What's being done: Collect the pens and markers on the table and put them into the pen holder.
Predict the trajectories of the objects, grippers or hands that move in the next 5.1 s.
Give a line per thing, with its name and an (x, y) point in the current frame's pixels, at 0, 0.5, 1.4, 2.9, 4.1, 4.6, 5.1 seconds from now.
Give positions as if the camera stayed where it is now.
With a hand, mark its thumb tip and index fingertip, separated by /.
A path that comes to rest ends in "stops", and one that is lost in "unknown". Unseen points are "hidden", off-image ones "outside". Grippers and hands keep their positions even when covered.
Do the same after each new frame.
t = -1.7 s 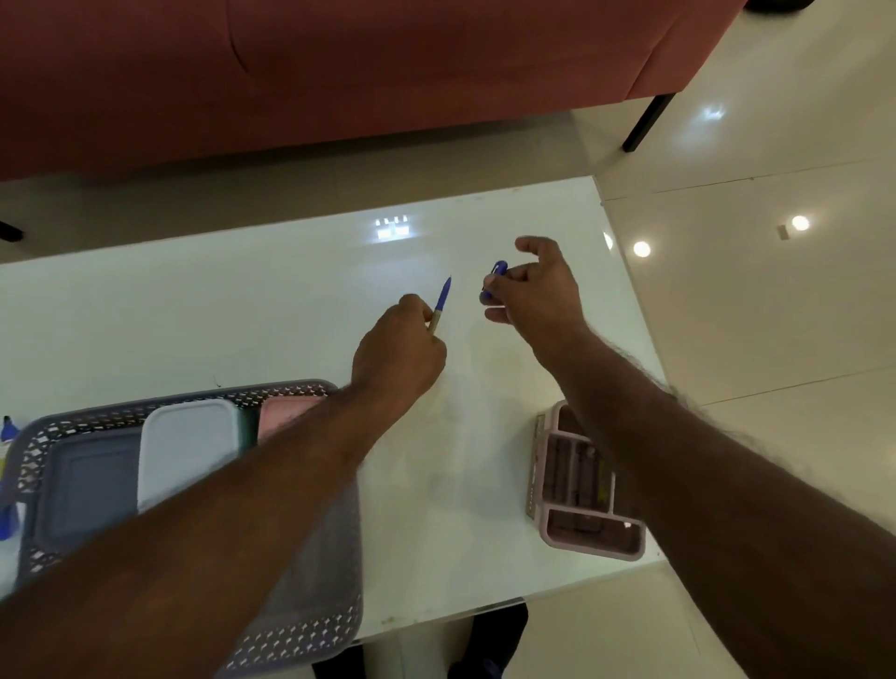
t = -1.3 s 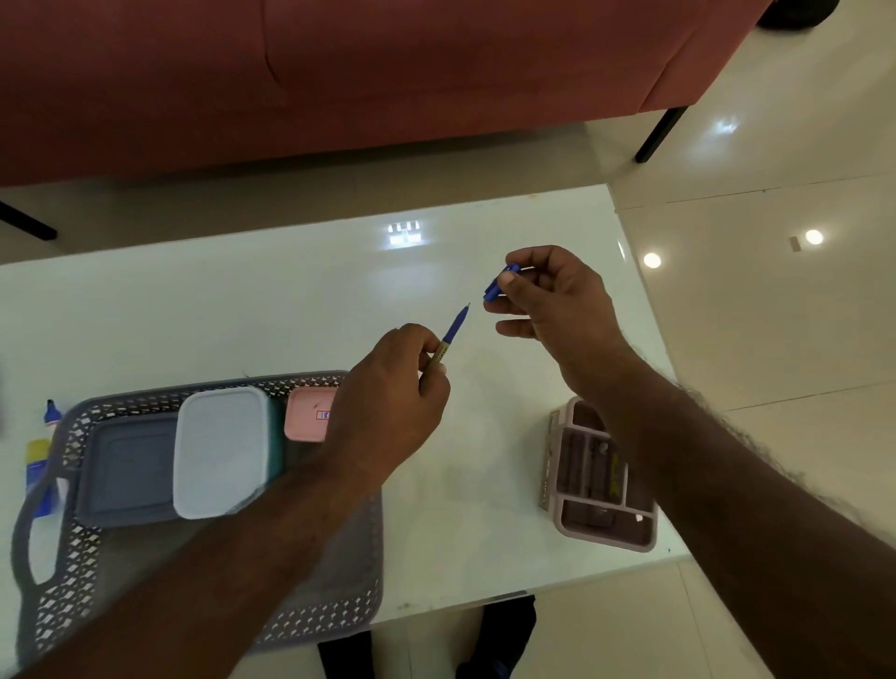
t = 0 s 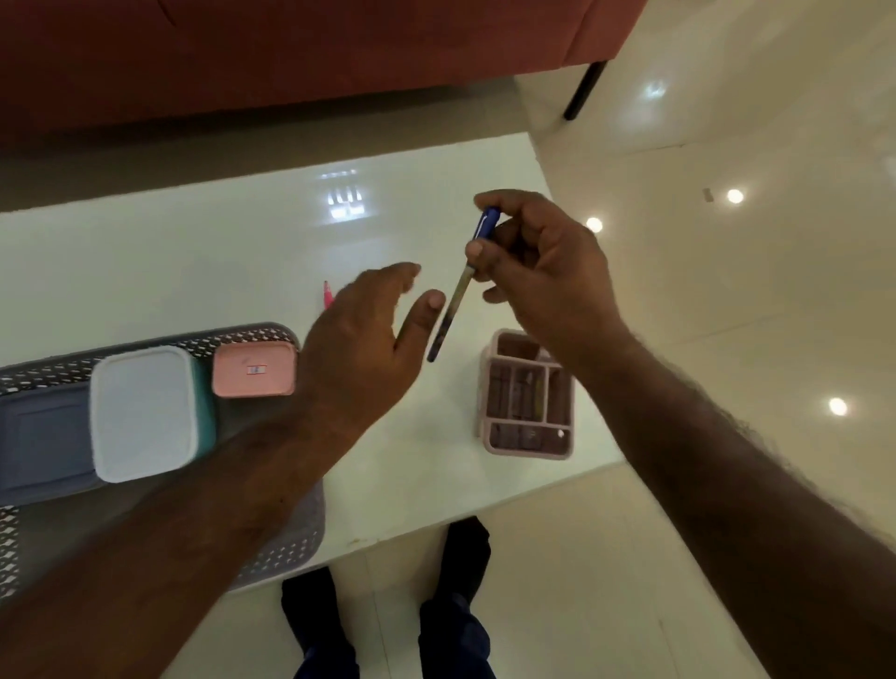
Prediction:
blue ballpoint pen: (461, 290) (586, 368) (571, 367) stops
slim blue pen cap: (486, 225) (606, 346) (586, 359) stops
pink pen: (328, 297) (328, 297) hidden (613, 407) outside stops
pink pen holder with compartments: (528, 395) (528, 395) (528, 395) (528, 395) (519, 390) (485, 366) (307, 308)
left hand: (434, 296)/(415, 268) (501, 368)/(469, 293) (389, 332)/(349, 267) (455, 381)/(419, 302) (469, 408)/(436, 337) (458, 377)/(451, 339) (264, 328)/(269, 286)
right hand: (476, 245)/(480, 205) (600, 353)/(599, 334) (471, 362)/(480, 348) (621, 413)/(628, 408) (550, 407)/(553, 401) (523, 367)/(510, 383) (374, 298)/(359, 312)

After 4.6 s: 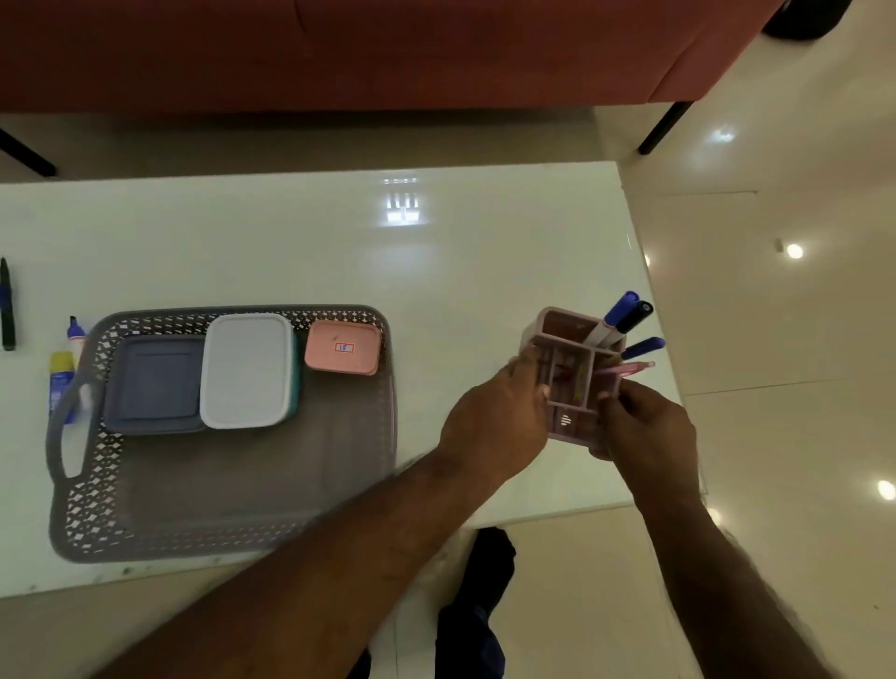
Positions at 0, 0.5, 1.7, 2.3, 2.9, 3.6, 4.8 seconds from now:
pink pen holder with compartments: (573, 377) (428, 292) outside outside outside (27, 434) (108, 458)
grey perforated plastic tray: (227, 434) (227, 434) (227, 434) (227, 434) (284, 410) (391, 309) (411, 312)
left hand: (544, 383)/(539, 346) (410, 306)/(409, 271) outside outside outside outside (79, 454)/(90, 458)
right hand: (608, 383)/(589, 398) (501, 295)/(479, 306) outside (126, 430)/(164, 397) (367, 457)/(387, 437) (479, 360)/(476, 351) (148, 449)/(164, 427)

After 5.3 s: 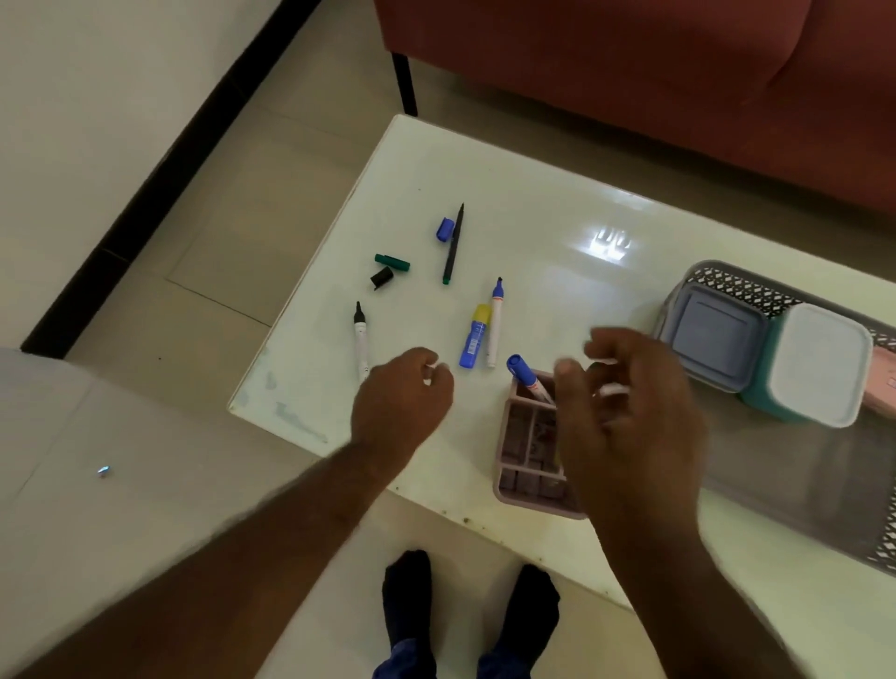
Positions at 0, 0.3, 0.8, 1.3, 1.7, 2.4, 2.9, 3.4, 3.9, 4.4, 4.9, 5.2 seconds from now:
blue marker with white barrel: (496, 323) (496, 323) (501, 326) (515, 258) (514, 288) (525, 308) (576, 318) (607, 299) (581, 330) (560, 373) (572, 389) (568, 387)
blue marker cap: (445, 230) (445, 230) (451, 227) (448, 235) (443, 267) (491, 285) (550, 263) (638, 262) (604, 287) (566, 356) (583, 368) hidden
blue marker with white barrel: (529, 379) (529, 379) (529, 379) (529, 379) (529, 379) (529, 379) (529, 379) (535, 378) (599, 388) (589, 395) stops
left hand: (439, 362)/(432, 355) (421, 273)/(408, 258) (452, 230)/(432, 222) (450, 242)/(434, 237) (442, 280)/(438, 259) (477, 287)/(485, 259) (538, 242)/(544, 220) (529, 385)/(514, 371) (598, 400)/(588, 384) (569, 404)/(563, 406) (555, 396)/(551, 379) (511, 378)/(497, 360)
right hand: (568, 357)/(587, 334) (483, 297)/(496, 286) (505, 313)/(513, 308) (506, 237)/(510, 235) (505, 277)/(494, 281) (515, 297)/(515, 316) (567, 290)/(546, 300) (602, 289)/(612, 282) (587, 320)/(589, 301) (568, 380)/(557, 345) (584, 382)/(562, 365) (548, 364)/(545, 322)

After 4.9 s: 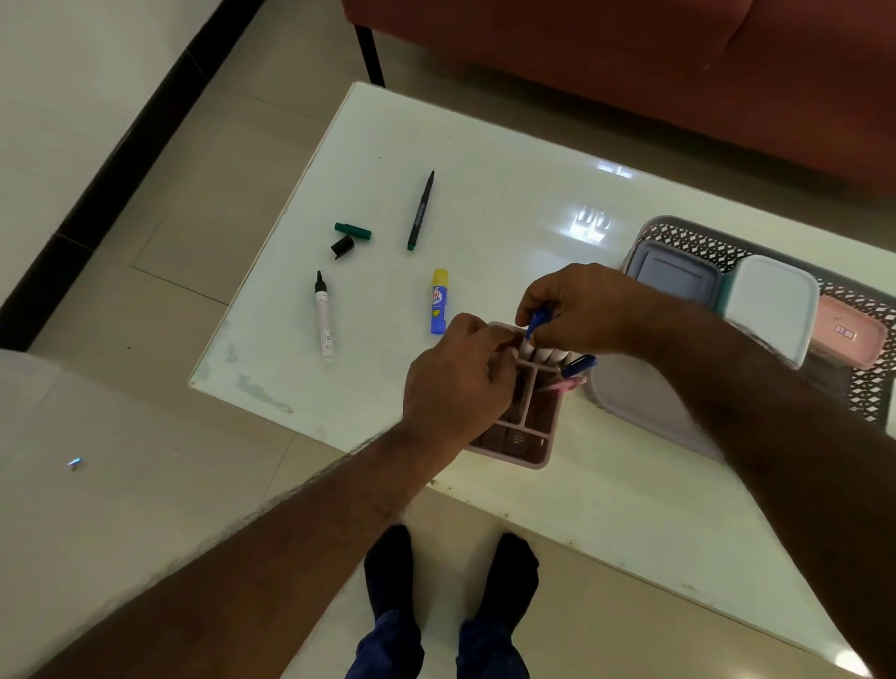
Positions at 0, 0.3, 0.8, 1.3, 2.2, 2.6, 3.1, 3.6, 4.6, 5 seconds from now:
black marker with white barrel: (323, 314) (323, 314) (323, 314) (284, 284) (308, 285) (353, 285) (404, 270) (483, 256) (501, 331) (498, 330)
black marker cap: (342, 246) (342, 246) (342, 246) (336, 248) (386, 229) (400, 258) (441, 242) (512, 208) (507, 315) (503, 308)
left hand: (510, 348)/(508, 334) (466, 331)/(454, 316) (332, 317)/(297, 298) (323, 307)/(306, 319) (327, 306)/(320, 308) (365, 298)/(357, 298) (408, 280)/(400, 281) (478, 289)/(465, 278) (486, 334)/(448, 266) (406, 296)/(379, 250)
right hand: (537, 333)/(517, 318) (500, 315)/(499, 276) (356, 266)/(349, 224) (347, 259)/(333, 229) (390, 199)/(380, 218) (400, 223)/(400, 243) (442, 211)/(437, 227) (499, 210)/(495, 178) (493, 323)/(487, 295) (459, 235)/(481, 191)

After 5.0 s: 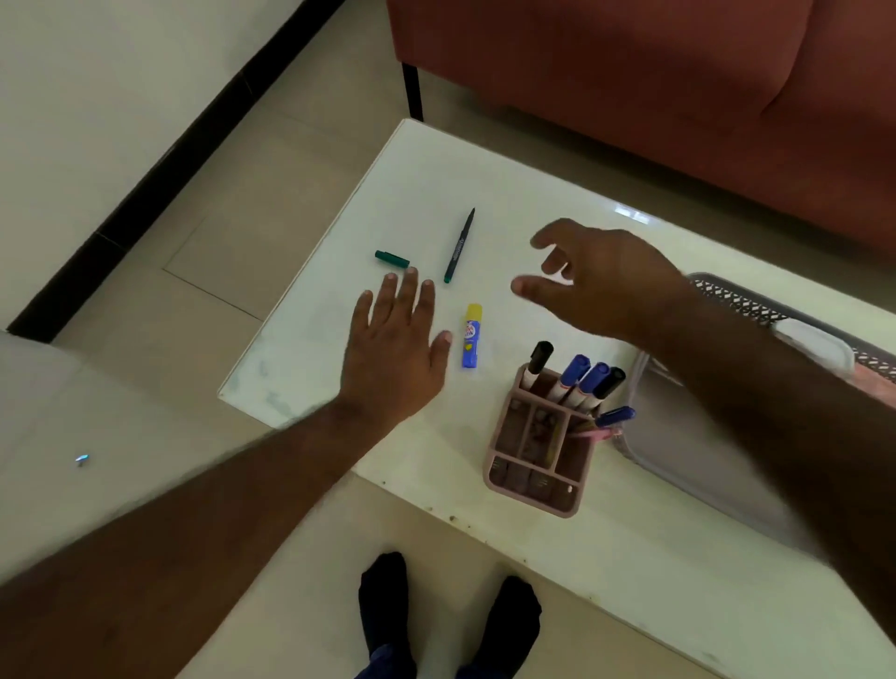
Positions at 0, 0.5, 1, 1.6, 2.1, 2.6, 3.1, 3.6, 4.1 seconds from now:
thin dark green pen: (459, 246) (458, 240) (423, 275) (420, 306) (449, 318) (468, 337) (480, 336) (632, 375) (596, 454)
green pen cap: (392, 259) (374, 268) (355, 279) (360, 262) (396, 277) (443, 311) (462, 304) (654, 325) (624, 457)
blue and yellow glue stick: (472, 336) (472, 336) (472, 336) (472, 336) (472, 336) (472, 336) (472, 336) (482, 343) (492, 350)
left hand: (445, 332)/(422, 284) (389, 281)/(403, 251) (354, 282)/(349, 270) (340, 252)/(341, 245) (379, 269)/(380, 261) (429, 296)/(431, 283) (459, 303)/(463, 281) (538, 292)/(532, 299) (508, 359)/(490, 330)
right hand: (510, 281)/(531, 239) (428, 293)/(432, 267) (446, 289)/(443, 278) (437, 307)/(436, 331) (475, 320)/(473, 356) (478, 336)/(483, 367) (483, 336)/(463, 360) (626, 366)/(623, 358) (599, 460)/(599, 440)

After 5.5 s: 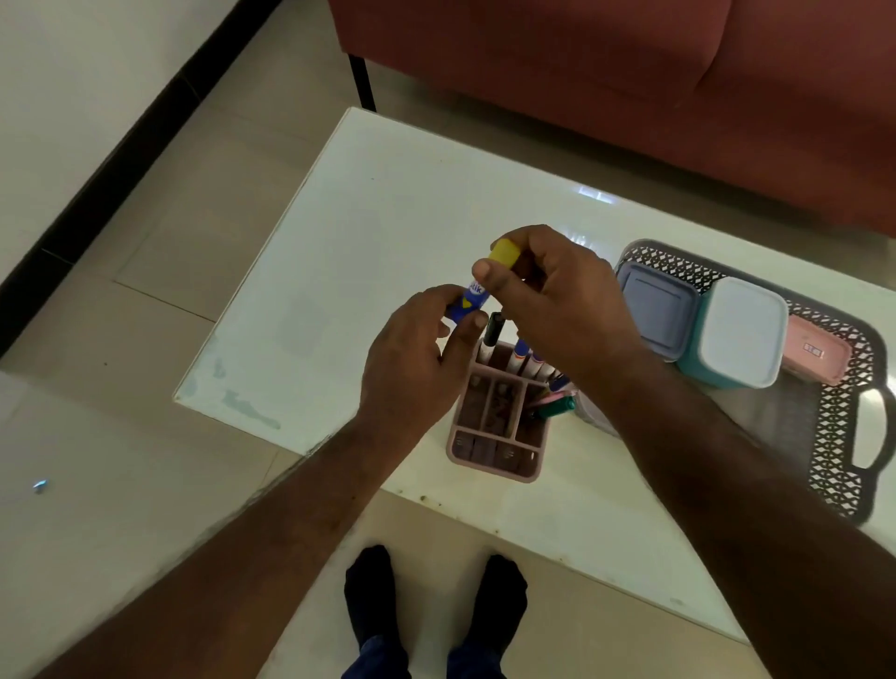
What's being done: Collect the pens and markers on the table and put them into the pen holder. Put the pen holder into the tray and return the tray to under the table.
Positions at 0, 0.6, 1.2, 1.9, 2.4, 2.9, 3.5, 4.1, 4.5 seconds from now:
pink pen holder with compartments: (501, 413) (501, 413) (501, 413) (509, 421) (665, 382) (756, 400) (724, 412) (716, 414) (716, 414)
grey perforated plastic tray: (728, 378) (728, 378) (728, 378) (728, 378) (728, 378) (728, 378) (728, 378) (712, 375) (706, 377)
blue and yellow glue stick: (483, 281) (508, 390) (814, 419) stops
left hand: (472, 310)/(461, 293) (468, 375)/(457, 347) (470, 353)/(464, 322) (477, 356)/(479, 348) (578, 345)/(572, 345) (686, 406)/(688, 397) (684, 402)/(680, 392) (628, 321)/(593, 310) (608, 317)/(595, 328)
right hand: (482, 259)/(494, 253) (512, 394)/(509, 378) (577, 367)/(598, 354) (551, 451)/(554, 455) (750, 370)/(735, 363) (848, 390)/(831, 386) (799, 407)/(785, 405) (862, 427)/(884, 429) (882, 455)/(866, 431)

